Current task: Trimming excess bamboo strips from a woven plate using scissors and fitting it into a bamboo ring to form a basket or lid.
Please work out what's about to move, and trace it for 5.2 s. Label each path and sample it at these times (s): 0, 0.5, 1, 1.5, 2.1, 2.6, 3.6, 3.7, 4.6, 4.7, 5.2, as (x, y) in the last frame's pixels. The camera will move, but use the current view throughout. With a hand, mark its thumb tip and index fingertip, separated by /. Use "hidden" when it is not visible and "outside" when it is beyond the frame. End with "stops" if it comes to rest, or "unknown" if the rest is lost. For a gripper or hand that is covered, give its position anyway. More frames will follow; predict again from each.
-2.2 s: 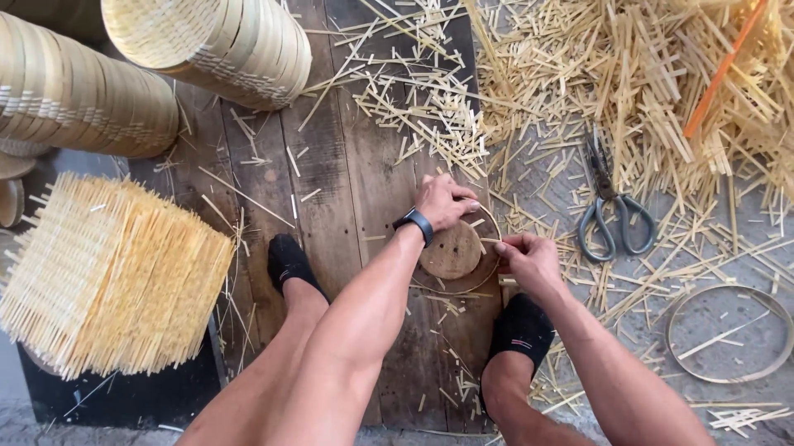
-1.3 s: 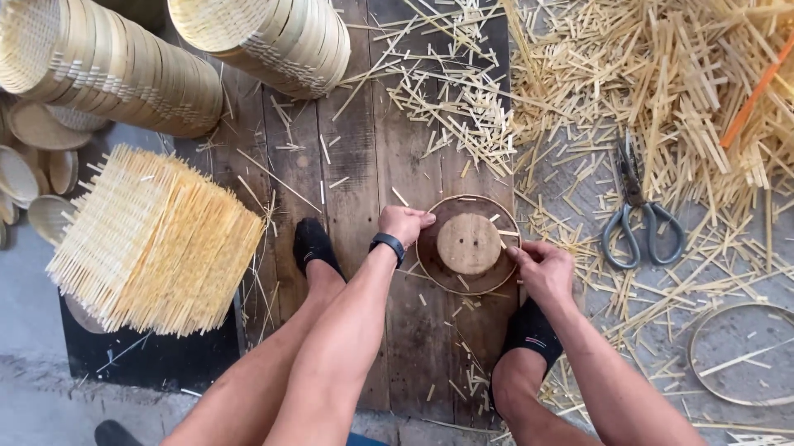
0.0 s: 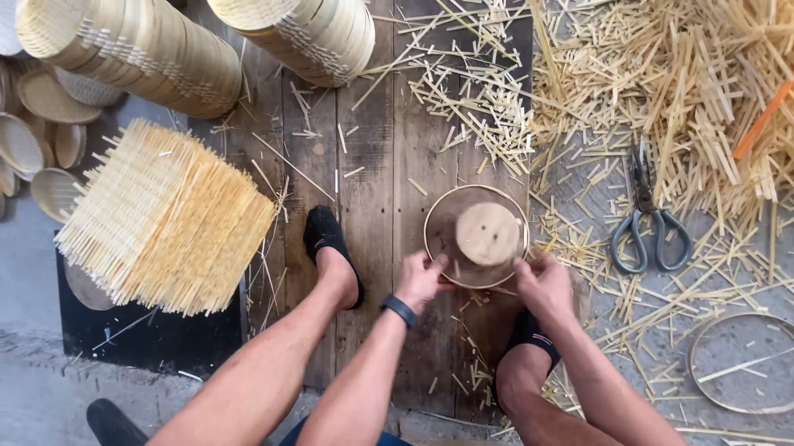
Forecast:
round wooden mold with knob: (479, 235) (495, 231) hidden (558, 216) (573, 276) (555, 272) (381, 266) (387, 269) (344, 298) (344, 298) hidden
round woven bamboo tray: (475, 238) (484, 218) (438, 222) (446, 214) outside outside outside stops
woven bamboo mat: (127, 201) (127, 201) (127, 201) (127, 201) (127, 201) (127, 201) (127, 201) (127, 201) (249, 161) (373, 200) (460, 230)
left hand: (441, 255)/(445, 255) (455, 219)/(462, 212) (383, 217)/(398, 215) (412, 260)/(427, 252) (237, 28)/(254, 16) (236, 23)/(253, 13) (375, 204)/(369, 188) (272, 181)/(270, 169) (203, 216)/(206, 210) (349, 259)/(355, 256) (409, 228)/(371, 205)
right hand: (512, 265)/(509, 261) (479, 251)/(525, 216) (590, 249)/(583, 218) (632, 254)/(629, 234) (626, 258)/(624, 241) (610, 260)/(601, 241) (526, 247)/(520, 238) (525, 248)/(520, 243) (542, 246)/(524, 247) (547, 232)/(512, 235) (504, 234)/(510, 222)

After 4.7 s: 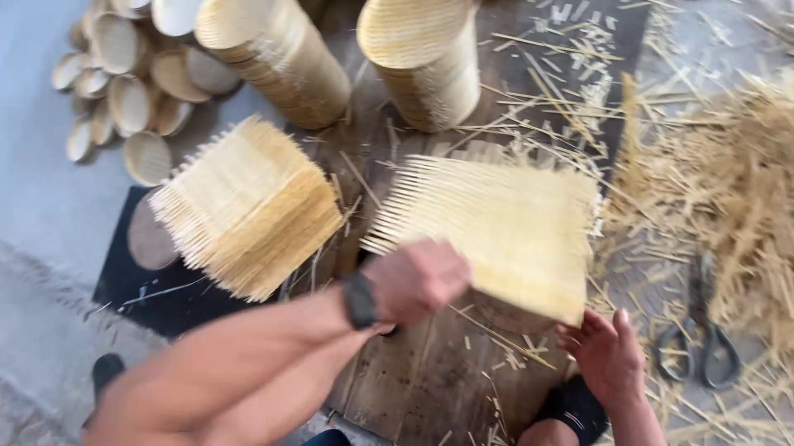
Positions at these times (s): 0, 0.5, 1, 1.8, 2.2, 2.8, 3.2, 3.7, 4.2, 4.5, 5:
woven bamboo mat: (490, 233) (527, 284) (524, 281) (533, 280) (534, 281) (557, 272) (586, 299) stops
bamboo ring: outside outside outside outside outside outside outside hidden outside outside (742, 332)
left hand: (452, 278)/(457, 277) (473, 270)/(441, 240) (472, 274)/(468, 265) (502, 308)/(539, 289) (501, 317)/(539, 293) (508, 323)/(541, 287) (535, 314)/(546, 282) outside (626, 320)/(634, 362) (613, 286)/(576, 333) (551, 235)/(559, 260)
right hand: (613, 310)/(575, 304) (569, 300)/(574, 291) (571, 304)/(576, 296) (579, 300)/(598, 295) (579, 304)/(598, 297) outside outside outside (656, 368)/(680, 361) (611, 355)/(622, 350) (759, 328)/(702, 315)

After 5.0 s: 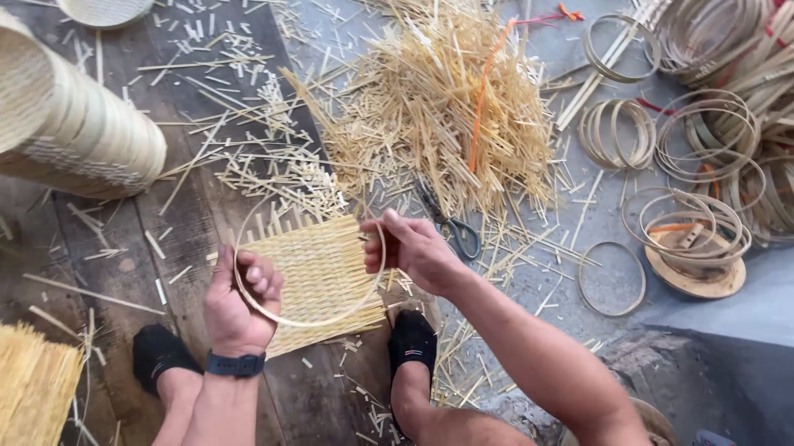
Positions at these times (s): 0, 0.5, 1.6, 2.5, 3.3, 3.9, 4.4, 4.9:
woven bamboo mat: (310, 282) (310, 282) (310, 282) (310, 282) (307, 281) (303, 274) (284, 271) (287, 266)
bamboo ring: (309, 258) (278, 283) (290, 284) (299, 286) (291, 286) (289, 277) (263, 272) (269, 260)
left hand: (220, 247)/(245, 263) (208, 248)/(226, 269) (258, 293)/(252, 295) (265, 290)/(259, 290) (284, 247)/(280, 241) (279, 243)/(280, 243) (267, 230)/(268, 231) (263, 230)/(263, 234)
right hand: (390, 213)/(366, 227) (343, 199)/(338, 227) (343, 256)/(350, 247) (348, 258)/(355, 250) (322, 318)/(332, 335) (319, 326)/(329, 332) (293, 260)/(298, 250) (276, 213)/(288, 224)

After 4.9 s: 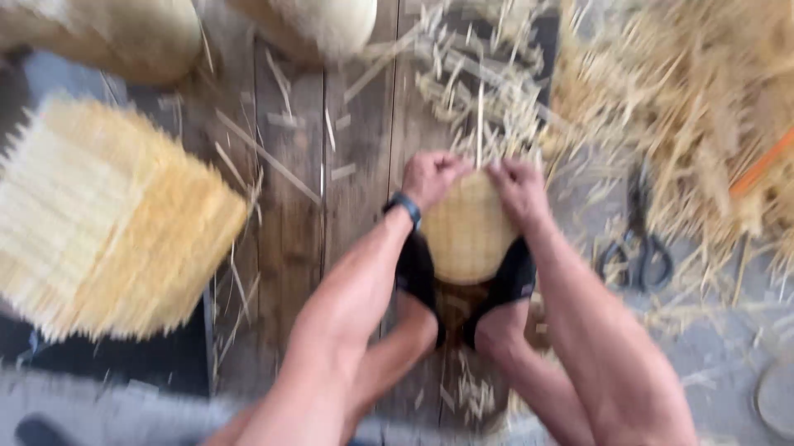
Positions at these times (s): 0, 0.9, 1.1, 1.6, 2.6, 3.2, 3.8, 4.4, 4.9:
round wooden mold with knob: hidden (493, 250) (486, 235) (514, 250) (521, 257) (520, 256) (532, 263) (534, 261) (525, 261)
woven bamboo mat: (469, 228) (493, 246) (486, 232) (511, 242) (518, 250) (515, 253) (529, 260) (530, 259) (521, 260)
bamboo ring: (469, 228) hidden hidden hidden (518, 256) (516, 256) (530, 263) (531, 261) (522, 260)
large metal scissors: (636, 233) (636, 233) (656, 243) (635, 272) (589, 258) (593, 261) (588, 253) (587, 255) (593, 249)
left hand: (467, 178)/(461, 179) (469, 266)/(496, 263) (448, 262)/(463, 250) (524, 275)/(523, 213) (536, 281)/(528, 220) (527, 285)/(534, 222) (539, 290)/(542, 229) (545, 294)/(546, 233) (535, 295)/(541, 235)
right hand: (491, 168)/(493, 183) (662, 309)/(666, 303) (645, 286)/(677, 271) (617, 315)/(634, 298) (598, 282)/(639, 266) (600, 290)/(641, 271) (597, 282)/(634, 268) (612, 271)/(631, 267) (617, 273)/(637, 271)

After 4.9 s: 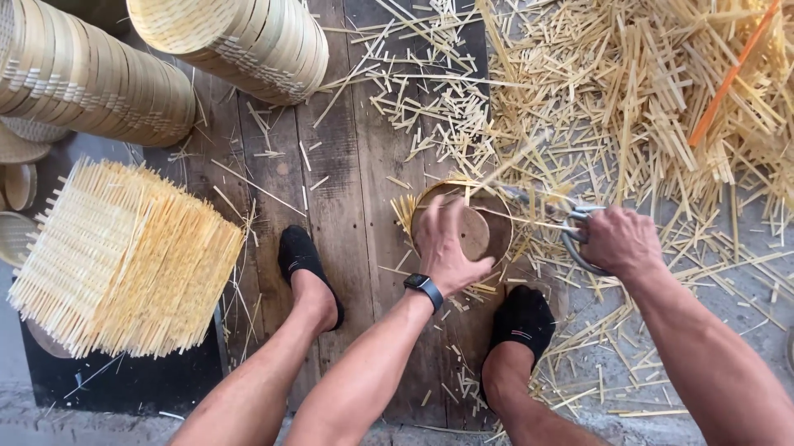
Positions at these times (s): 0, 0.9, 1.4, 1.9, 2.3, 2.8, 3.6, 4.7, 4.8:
round wooden mold with knob: (465, 230) (466, 234) (473, 235) (475, 236) (474, 236) (470, 242) (471, 247) stops
woven bamboo mat: (463, 230) (465, 232) (472, 235) (475, 236) (474, 236) (470, 242) (469, 247) stops
bamboo ring: (463, 230) (465, 234) (472, 235) (475, 236) (474, 236) (470, 242) (469, 247) stops
large metal scissors: (561, 218) (544, 225) (537, 221) (538, 221) (542, 221) (540, 229) (566, 226) (602, 218) (602, 218)
left hand: (485, 263)/(471, 203) (481, 267)/(470, 205) (479, 270)/(484, 209) (494, 260)/(478, 202) (493, 261)/(485, 205) (487, 271)/(494, 216) (467, 286)/(504, 238) (420, 201)/(413, 210) (423, 227)/(419, 226)
right hand: (578, 235)/(602, 231) (574, 248)/(585, 233) (554, 245)/(588, 228) (545, 246)/(575, 214) (548, 238)/(583, 215) (552, 250)/(584, 231) (584, 242)/(599, 249) (512, 264)/(511, 258) (511, 264)/(508, 262)

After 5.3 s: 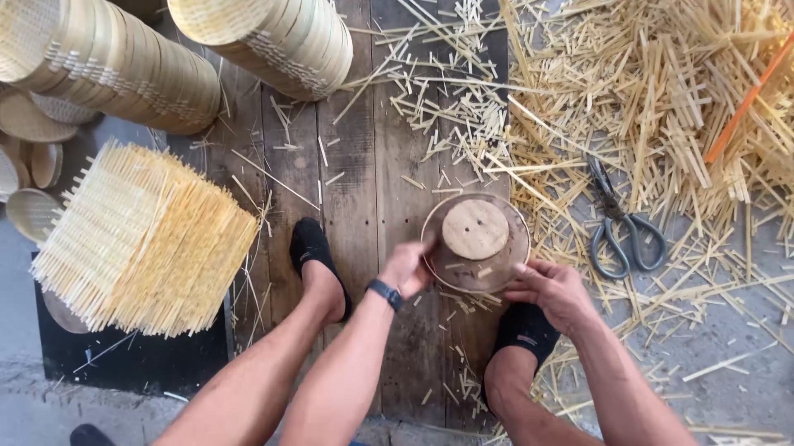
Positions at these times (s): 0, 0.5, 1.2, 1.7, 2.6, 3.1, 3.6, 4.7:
round wooden mold with knob: (475, 239) (475, 242) (549, 257) (615, 253) (617, 257) (622, 251) (526, 245) (479, 203)
woven bamboo mat: (475, 243) (472, 246) (453, 241) (428, 215) outside outside outside outside
bamboo ring: (475, 243) (472, 246) (453, 241) (428, 215) outside outside outside outside
left hand: (431, 230)/(440, 232) (436, 247)/(440, 249) (415, 202)/(425, 227) (467, 265)/(466, 243) (211, 39)/(227, 21) (216, 47)/(228, 25) (460, 207)/(469, 211) (119, 257)/(87, 229)
right hand: (522, 260)/(517, 260) (510, 266)/(510, 272) (581, 259)/(560, 233) (595, 257)/(654, 230) (599, 267)/(652, 247) (612, 252)/(657, 235) unknown

